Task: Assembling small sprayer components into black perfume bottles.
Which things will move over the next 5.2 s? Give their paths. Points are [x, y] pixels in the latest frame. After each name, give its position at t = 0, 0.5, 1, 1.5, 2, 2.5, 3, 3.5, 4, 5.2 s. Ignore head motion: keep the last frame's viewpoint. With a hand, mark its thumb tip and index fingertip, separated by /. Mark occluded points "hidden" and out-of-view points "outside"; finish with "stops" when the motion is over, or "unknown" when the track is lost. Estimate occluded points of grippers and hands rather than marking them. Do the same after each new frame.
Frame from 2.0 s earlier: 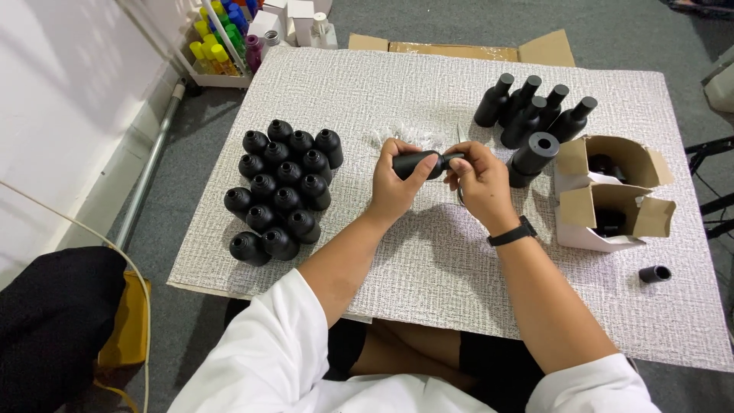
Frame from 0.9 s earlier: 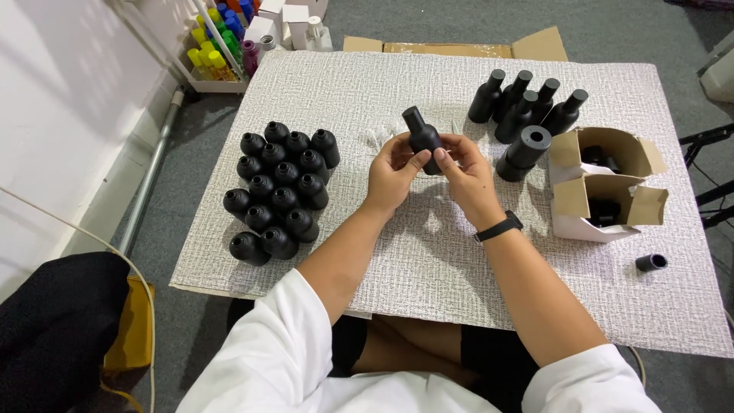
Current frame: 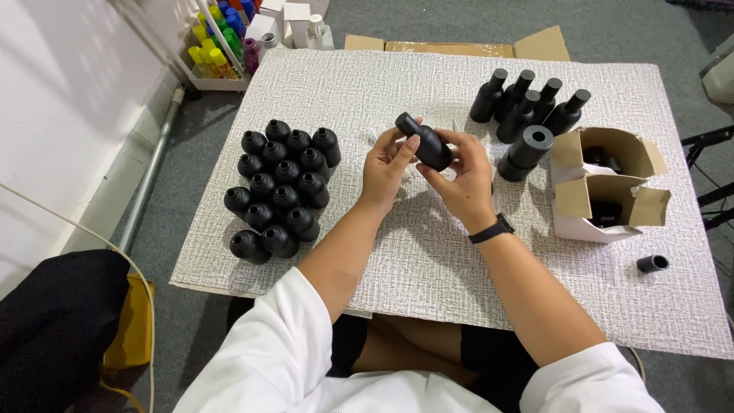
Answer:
black perfume bottle with cap: [427, 145] [436, 138] [438, 134] [423, 142] [436, 163] [434, 167] [429, 156] [426, 139] [435, 146] [444, 147]
left hand: [420, 140]/[418, 122] [412, 137]/[410, 127] [414, 139]/[404, 131] [397, 131]/[401, 121] [431, 153]/[435, 146] [435, 161]/[436, 148] [426, 157]/[424, 138] [418, 147]/[409, 126] [429, 154]/[426, 135] [425, 151]/[418, 129]
right hand: [420, 165]/[440, 129] [449, 147]/[462, 124] [465, 140]/[470, 112] [425, 175]/[445, 135] [405, 189]/[454, 112] [409, 188]/[442, 120] [410, 185]/[462, 115] [433, 161]/[437, 142] [451, 146]/[459, 125] [457, 144]/[458, 130]

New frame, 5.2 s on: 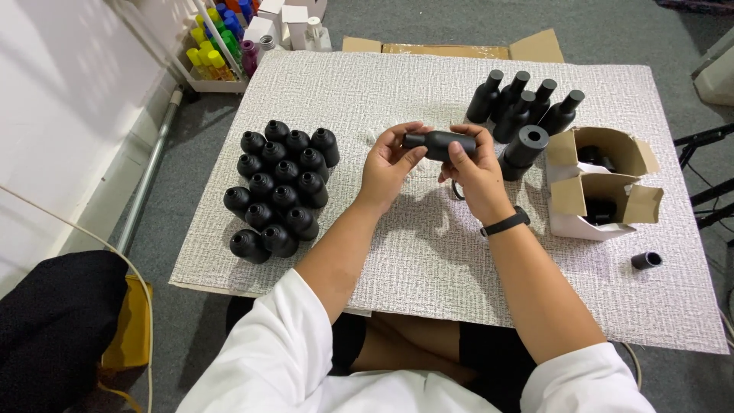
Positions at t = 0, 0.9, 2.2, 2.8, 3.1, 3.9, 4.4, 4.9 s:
black perfume bottle with cap: [443, 145] [435, 139] [422, 137] [425, 143] [425, 139] stops
left hand: [424, 148]/[417, 126] [409, 138]/[409, 132] [397, 137]/[396, 136] [425, 146]/[409, 124] [418, 145]/[400, 133] [422, 144]/[418, 122] [411, 141]/[413, 131] [409, 137]/[416, 130]
right hand: [456, 141]/[456, 128] [473, 133]/[454, 130] [448, 146]/[455, 127] [439, 150]/[449, 130] [433, 157]/[451, 129] [423, 162]/[440, 133] stops

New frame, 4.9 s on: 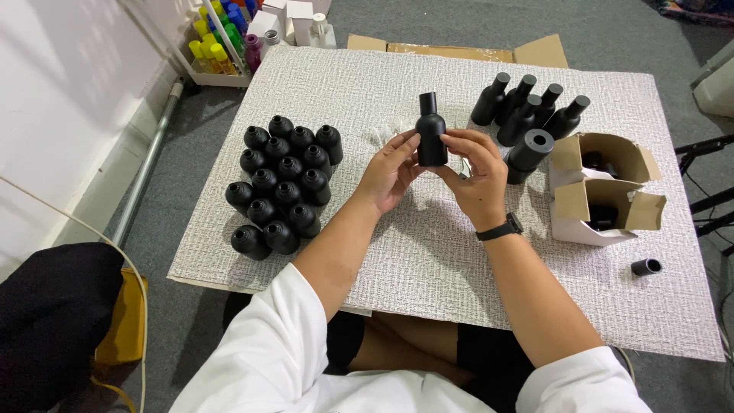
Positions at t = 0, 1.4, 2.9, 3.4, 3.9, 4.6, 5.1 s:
black perfume bottle with cap: [431, 133] [433, 139] [435, 146] stops
left hand: [415, 136]/[422, 129] [415, 139]/[433, 144] [416, 137]/[430, 149] [433, 139]/[441, 151] [413, 133]/[434, 155] [433, 149]/[434, 153] [421, 136]/[434, 148]
right hand: [427, 161]/[443, 133] [420, 169]/[445, 124] [414, 179]/[448, 127] stops

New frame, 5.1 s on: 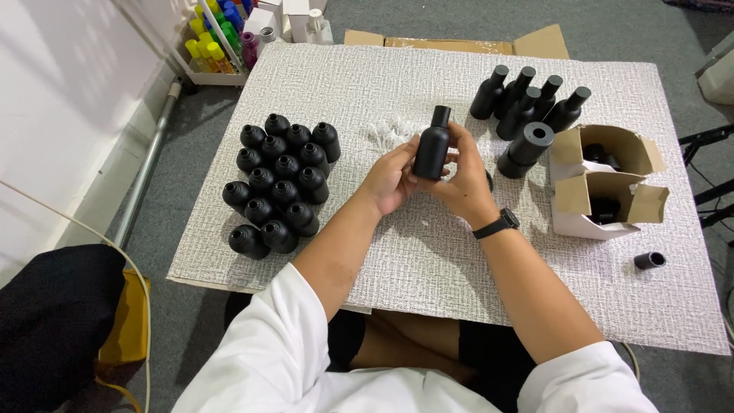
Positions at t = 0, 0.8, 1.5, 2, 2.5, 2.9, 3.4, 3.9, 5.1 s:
black perfume bottle with cap: [432, 147] [432, 148] [433, 147] [428, 136] [421, 130] [423, 138] [438, 142] [441, 136] [432, 147]
left hand: [417, 132]/[430, 145] [420, 132]/[432, 146] [424, 142]/[430, 148] [425, 144]/[423, 134] [423, 149]/[406, 131] [430, 155]/[407, 131] [437, 159]/[425, 128] [422, 143]/[415, 140] [424, 129]/[426, 105]
right hand: [411, 177]/[443, 125] [413, 181]/[441, 126] [412, 180]/[440, 128] [418, 170]/[434, 129] [427, 161]/[445, 127] [448, 142]/[441, 137] [466, 133]/[458, 123] [467, 136]/[468, 117] [433, 156]/[435, 139]

